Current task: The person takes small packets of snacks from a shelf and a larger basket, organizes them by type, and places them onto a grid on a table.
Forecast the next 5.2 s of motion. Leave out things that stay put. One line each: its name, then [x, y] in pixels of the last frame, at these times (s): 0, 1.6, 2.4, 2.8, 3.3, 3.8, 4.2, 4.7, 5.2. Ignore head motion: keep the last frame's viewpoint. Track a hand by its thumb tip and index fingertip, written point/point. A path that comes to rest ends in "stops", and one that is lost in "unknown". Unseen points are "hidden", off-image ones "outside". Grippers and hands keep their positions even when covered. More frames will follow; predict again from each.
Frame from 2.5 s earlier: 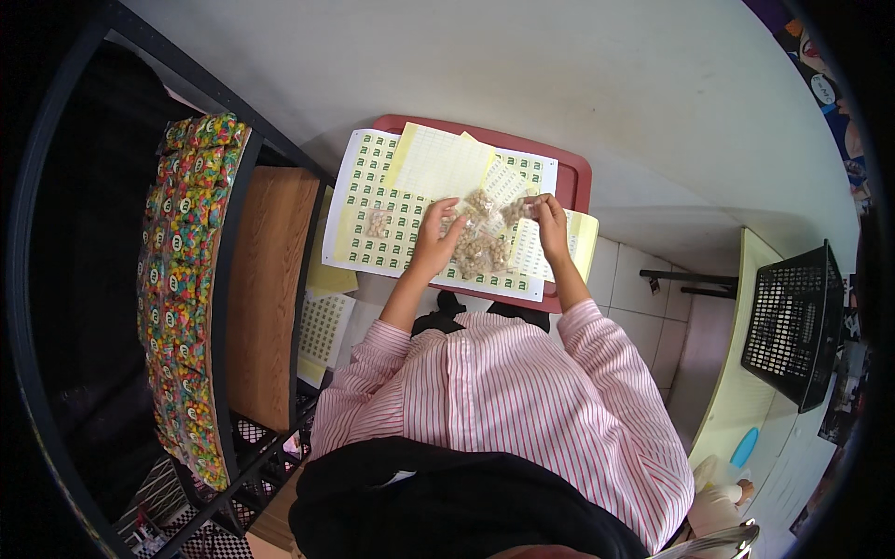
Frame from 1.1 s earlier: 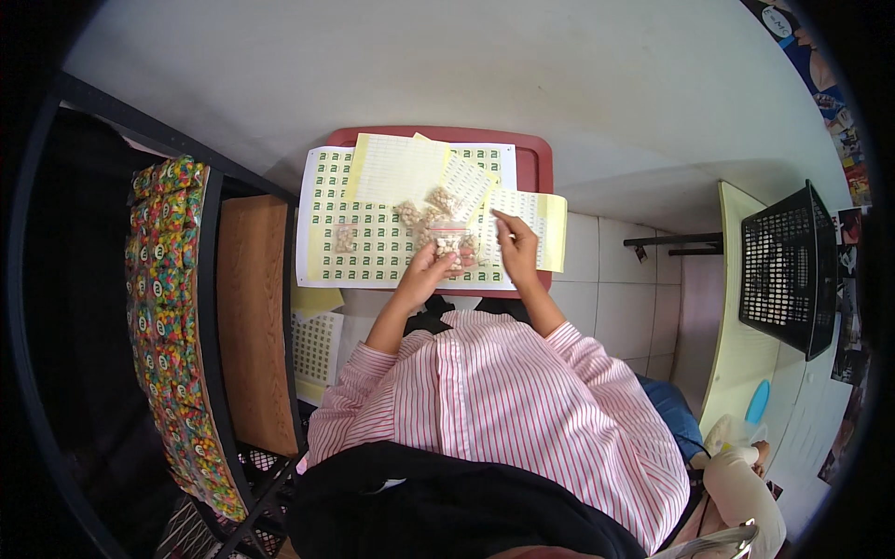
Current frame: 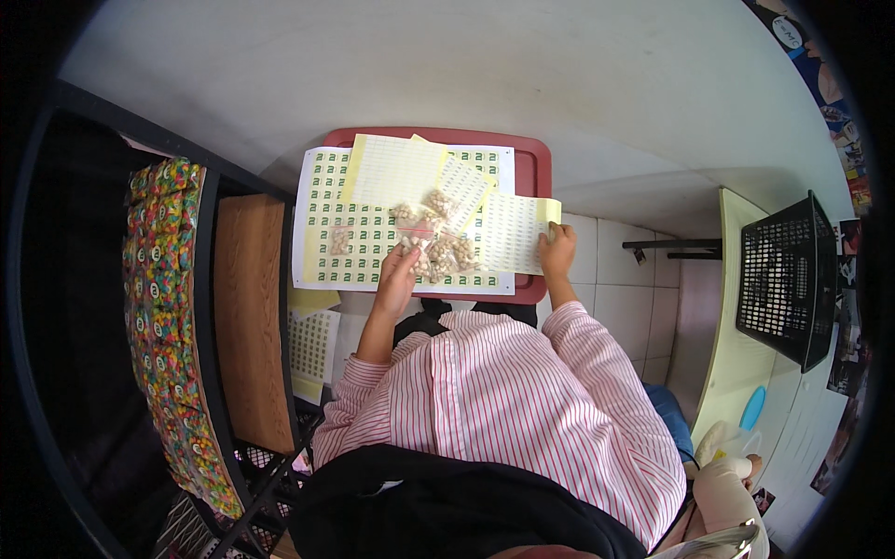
small clear snack packet: [414, 238] [396, 245] [392, 248] [410, 247] [424, 242] [424, 244] [436, 251] [345, 238] [350, 233]
left hand: [413, 249]/[420, 232] [400, 253]/[408, 237] [399, 254]/[403, 239] [421, 254]/[418, 237] [434, 258]/[429, 239] [439, 256]/[432, 239] [438, 255]/[440, 247] [352, 241]/[350, 242] [367, 236]/[349, 222]
right hand: [545, 235]/[553, 224] [552, 226]/[558, 221] [552, 225]/[556, 224] [511, 216]/[507, 216] [437, 241]/[437, 238] [439, 242]/[443, 237] [446, 252]/[454, 237] [532, 260]/[534, 252] [549, 230]/[559, 223]

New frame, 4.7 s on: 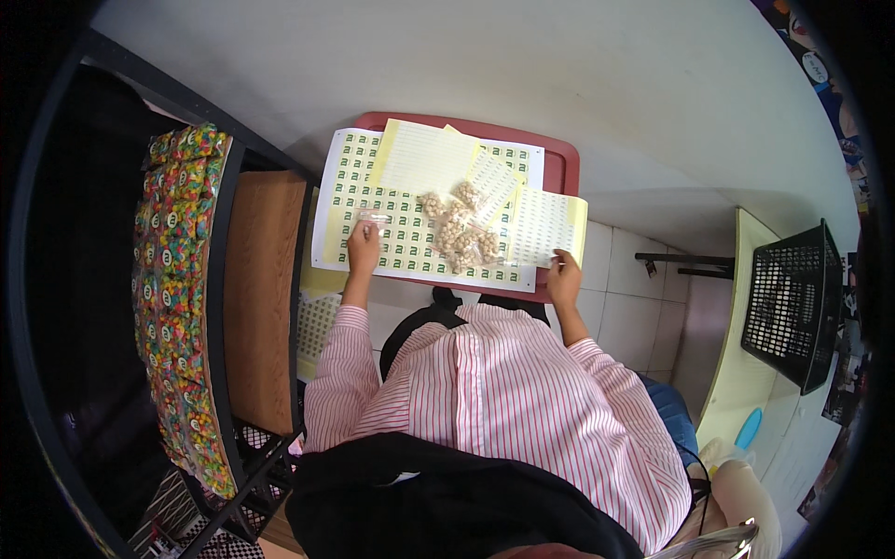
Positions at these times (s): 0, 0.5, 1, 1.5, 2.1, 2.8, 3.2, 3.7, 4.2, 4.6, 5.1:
small clear snack packet: hidden hidden hidden [493, 254] [484, 218] [492, 227] [484, 238] [490, 224] [482, 225] [476, 229] [472, 236]
left hand: [376, 224]/[374, 225] [393, 221]/[375, 205] [482, 248]/[498, 233] [491, 262]/[504, 248] [487, 223]/[485, 214] [496, 235]/[494, 217] [475, 233]/[500, 227] [485, 228]/[486, 216] [484, 232]/[484, 217] [480, 233]/[479, 219] [467, 234]/[467, 227]
right hand: [554, 260]/[556, 252] [572, 233]/[582, 227] [572, 237]/[577, 231] [570, 235]/[573, 234] [536, 212]/[529, 207] [512, 221]/[507, 219] [502, 228]/[519, 190] [510, 215]/[514, 203] [497, 221]/[496, 221] [491, 221]/[493, 220] [479, 231]/[489, 229]

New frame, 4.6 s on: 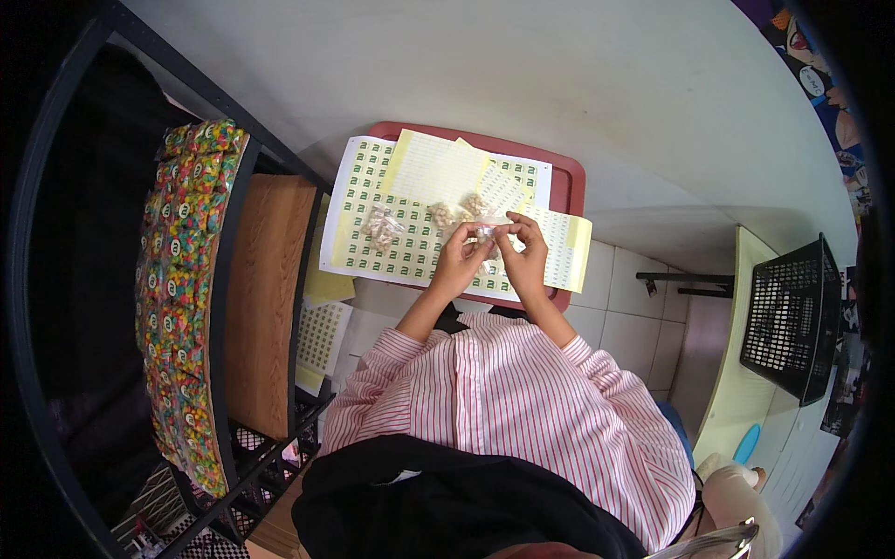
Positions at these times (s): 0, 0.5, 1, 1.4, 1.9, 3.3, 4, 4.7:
small clear snack packet: [485, 238] [480, 245] [401, 240] [390, 225] [399, 231] [391, 227] stops
left hand: [489, 243]/[488, 229] [475, 244]/[475, 237] [411, 238]/[406, 236] [385, 223]/[382, 222] [409, 248]/[398, 226] [428, 263]/[407, 236] [452, 254]/[447, 231] [484, 208]/[486, 197]
right hand: [499, 232]/[501, 231] [487, 242]/[497, 240] [538, 259]/[547, 253] [572, 254]/[582, 250] [574, 255]/[579, 252] [576, 253]/[579, 252] [554, 253]/[554, 254] [554, 285]/[551, 284]

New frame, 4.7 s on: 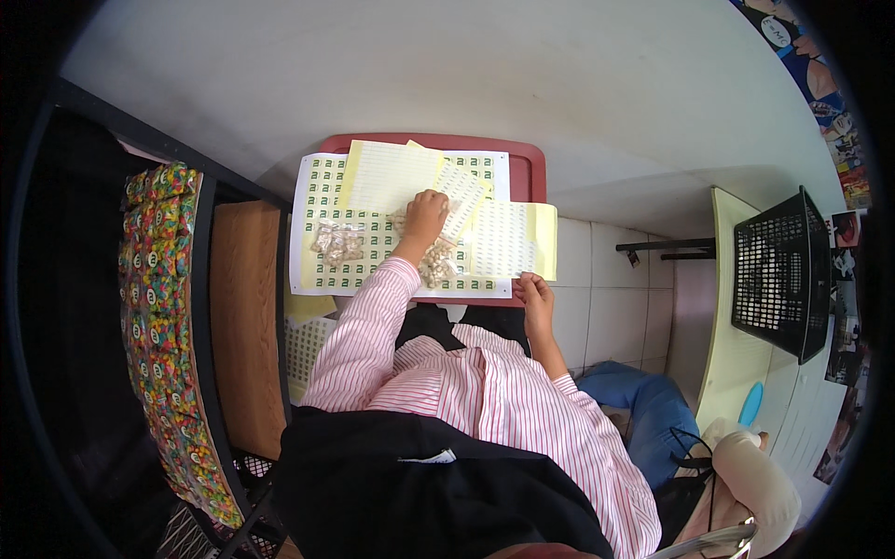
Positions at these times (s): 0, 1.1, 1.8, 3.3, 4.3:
small clear snack packet: [436, 204] [450, 248] [452, 256] [370, 245] [370, 245]
left hand: [444, 207]/[445, 196] [452, 256]/[453, 237] [456, 255]/[460, 244] [427, 256]/[421, 234] [443, 259]/[437, 243]
right hand: [524, 276]/[521, 275] [462, 243]/[461, 242] [464, 250]/[472, 249] [545, 240]/[551, 234] [546, 240]/[550, 237]

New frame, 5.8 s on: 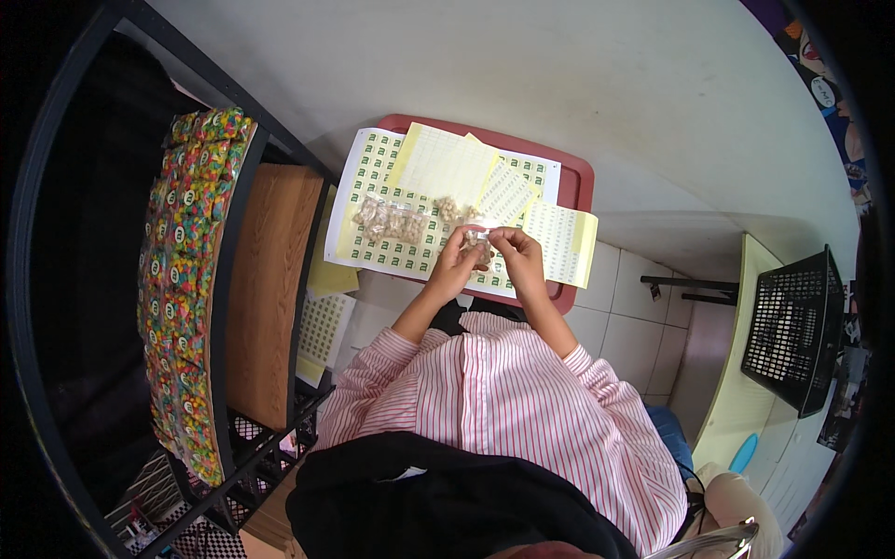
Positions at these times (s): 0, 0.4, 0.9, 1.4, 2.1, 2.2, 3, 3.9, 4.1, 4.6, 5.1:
small clear snack packet: [477, 245] [479, 244] [488, 245] [475, 263] [399, 242] stops
small clear snack packet: hidden hidden hidden hidden [471, 267] [471, 267] [472, 264] [496, 242] stops
left hand: [481, 245]/[481, 230] [484, 247]/[487, 232] [487, 246]/[490, 235] [464, 256]/[467, 255] [398, 242]/[393, 236] [400, 244]/[394, 236] [483, 272]/[486, 247] [500, 239]/[506, 232] stops
right hand: [493, 236]/[492, 235] [494, 236]/[495, 237] [497, 239]/[500, 240] [495, 263]/[506, 255] [574, 257]/[583, 252] [575, 258]/[583, 252] [577, 259]/[581, 259] [539, 244]/[535, 244] [522, 239]/[519, 238] [508, 234]/[509, 233] [510, 232]/[513, 230]

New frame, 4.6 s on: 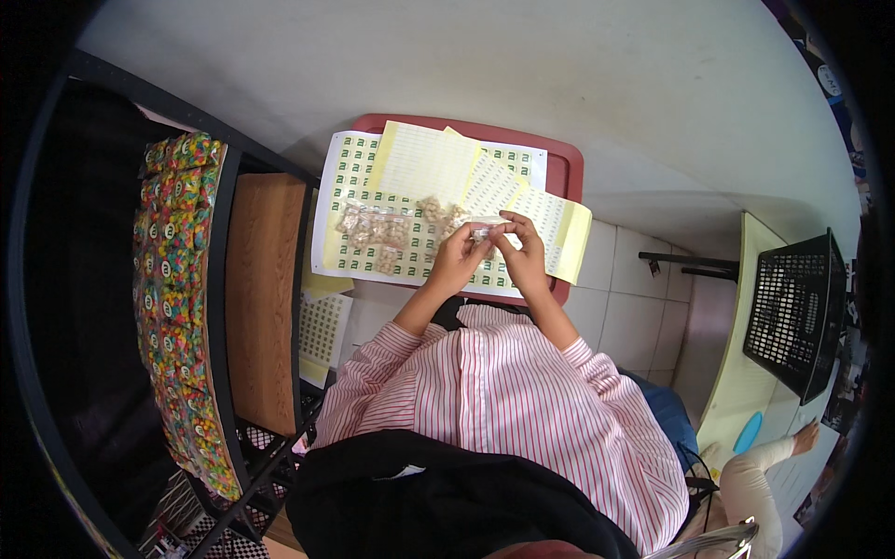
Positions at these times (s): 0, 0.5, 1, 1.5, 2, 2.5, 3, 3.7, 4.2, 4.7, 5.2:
small clear snack packet: [482, 238] [486, 237] [480, 243] [480, 252] [444, 264] [389, 247] [387, 258] stops
small clear snack packet: [441, 247] [441, 247] [441, 247] [441, 247] [441, 247] [441, 247] [440, 252] [435, 248] [443, 253] [447, 252] [463, 243]
left hand: [488, 242]/[491, 229] [489, 238]/[494, 226] [479, 242]/[485, 233] [478, 244]/[485, 238] [440, 256]/[446, 254] [417, 246]/[402, 224] [440, 262]/[439, 237] [440, 255]/[424, 235] [445, 244]/[444, 238] [451, 245]/[450, 235] [464, 231]/[461, 221]
right hand: [495, 235]/[495, 234] [497, 232]/[500, 230] [491, 238]/[493, 235] [485, 246]/[496, 242] [503, 263]/[515, 239] [541, 261]/[551, 250] [573, 255]/[581, 248] [574, 244]/[579, 239] [573, 245]/[578, 241] [574, 245]/[579, 243] [559, 239]/[568, 235]

